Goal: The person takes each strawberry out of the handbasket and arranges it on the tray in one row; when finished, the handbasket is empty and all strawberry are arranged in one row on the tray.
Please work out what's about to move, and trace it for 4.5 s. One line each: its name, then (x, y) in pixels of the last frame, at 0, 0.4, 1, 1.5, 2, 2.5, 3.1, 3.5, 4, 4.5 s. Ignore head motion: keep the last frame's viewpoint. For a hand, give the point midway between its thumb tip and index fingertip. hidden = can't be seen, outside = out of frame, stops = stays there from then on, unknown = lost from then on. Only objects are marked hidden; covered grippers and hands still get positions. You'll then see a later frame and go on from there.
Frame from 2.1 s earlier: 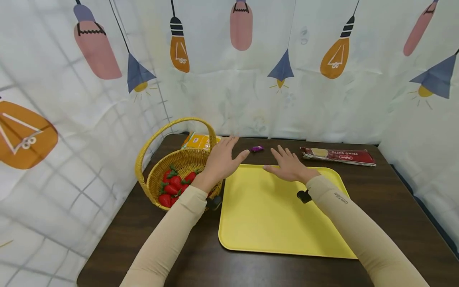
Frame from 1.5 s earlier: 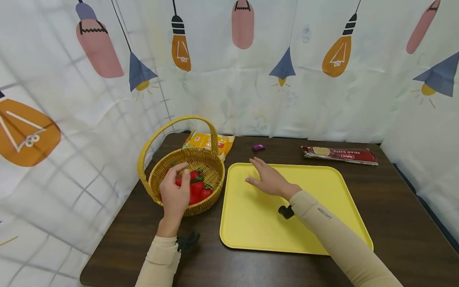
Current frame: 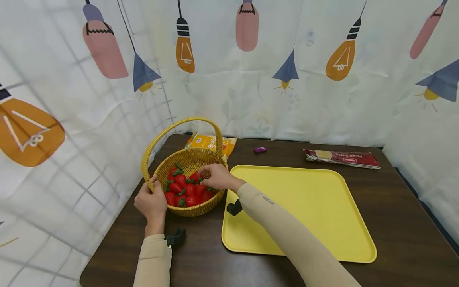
red strawberry: (200, 190) (200, 190) (200, 191) (200, 193) (200, 186) (227, 175) (238, 181) (235, 185) stops
right hand: (191, 180) (189, 184) (188, 194) (186, 204) (187, 185) (218, 169) (232, 177) (228, 182) stops

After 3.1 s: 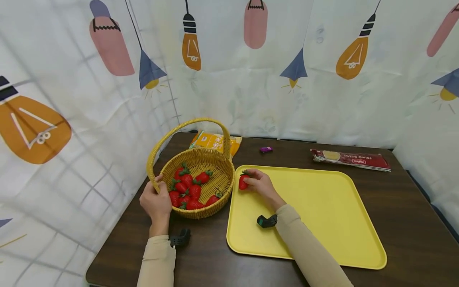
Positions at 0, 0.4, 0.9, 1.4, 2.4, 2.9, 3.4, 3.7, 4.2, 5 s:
right hand: (237, 177) (233, 183) (231, 186) (231, 186) (232, 166) (201, 173) (193, 184) (196, 193) (200, 204) (197, 198)

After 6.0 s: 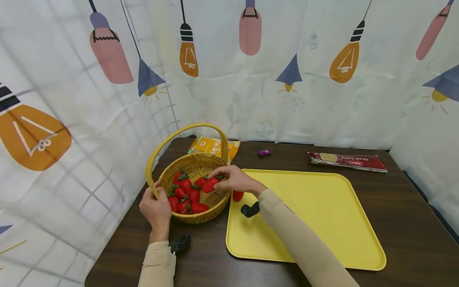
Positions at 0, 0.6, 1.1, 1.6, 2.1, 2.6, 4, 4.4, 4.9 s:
red strawberry: (210, 185) (232, 178) (250, 181) (257, 184) (258, 189) (257, 191) (250, 191) stops
right hand: (203, 184) (225, 179) (242, 181) (250, 182) (251, 186) (249, 188) (246, 186) (244, 175) (206, 180)

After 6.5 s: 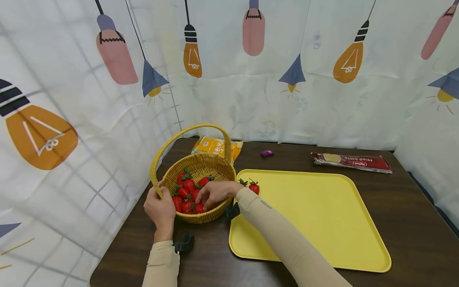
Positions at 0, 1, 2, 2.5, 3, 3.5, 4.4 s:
red strawberry: (201, 208) (201, 208) (206, 188) (225, 182) (249, 180) (262, 183) (268, 190)
right hand: (192, 209) (190, 212) (195, 188) (217, 184) (240, 181) (255, 181) (260, 188)

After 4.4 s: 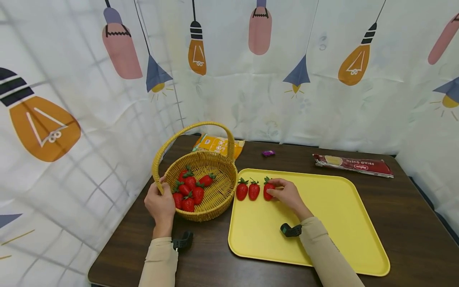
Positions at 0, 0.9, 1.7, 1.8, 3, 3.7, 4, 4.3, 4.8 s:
right hand: (261, 188) (259, 190) (267, 178) (266, 177) (192, 183) (180, 196) (180, 198) (181, 197) (180, 206)

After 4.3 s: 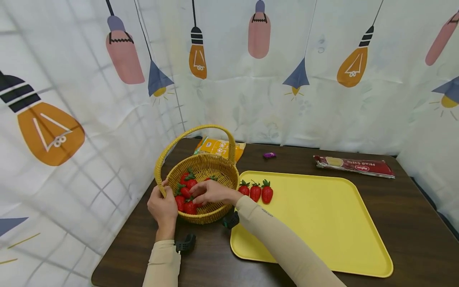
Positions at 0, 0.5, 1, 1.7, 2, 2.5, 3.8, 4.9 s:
red strawberry: (190, 208) (190, 208) (191, 209) (194, 209) (195, 208) (200, 199) (260, 183) (281, 192)
right hand: (183, 199) (182, 208) (181, 212) (183, 214) (185, 214) (187, 199) (253, 181) (274, 190)

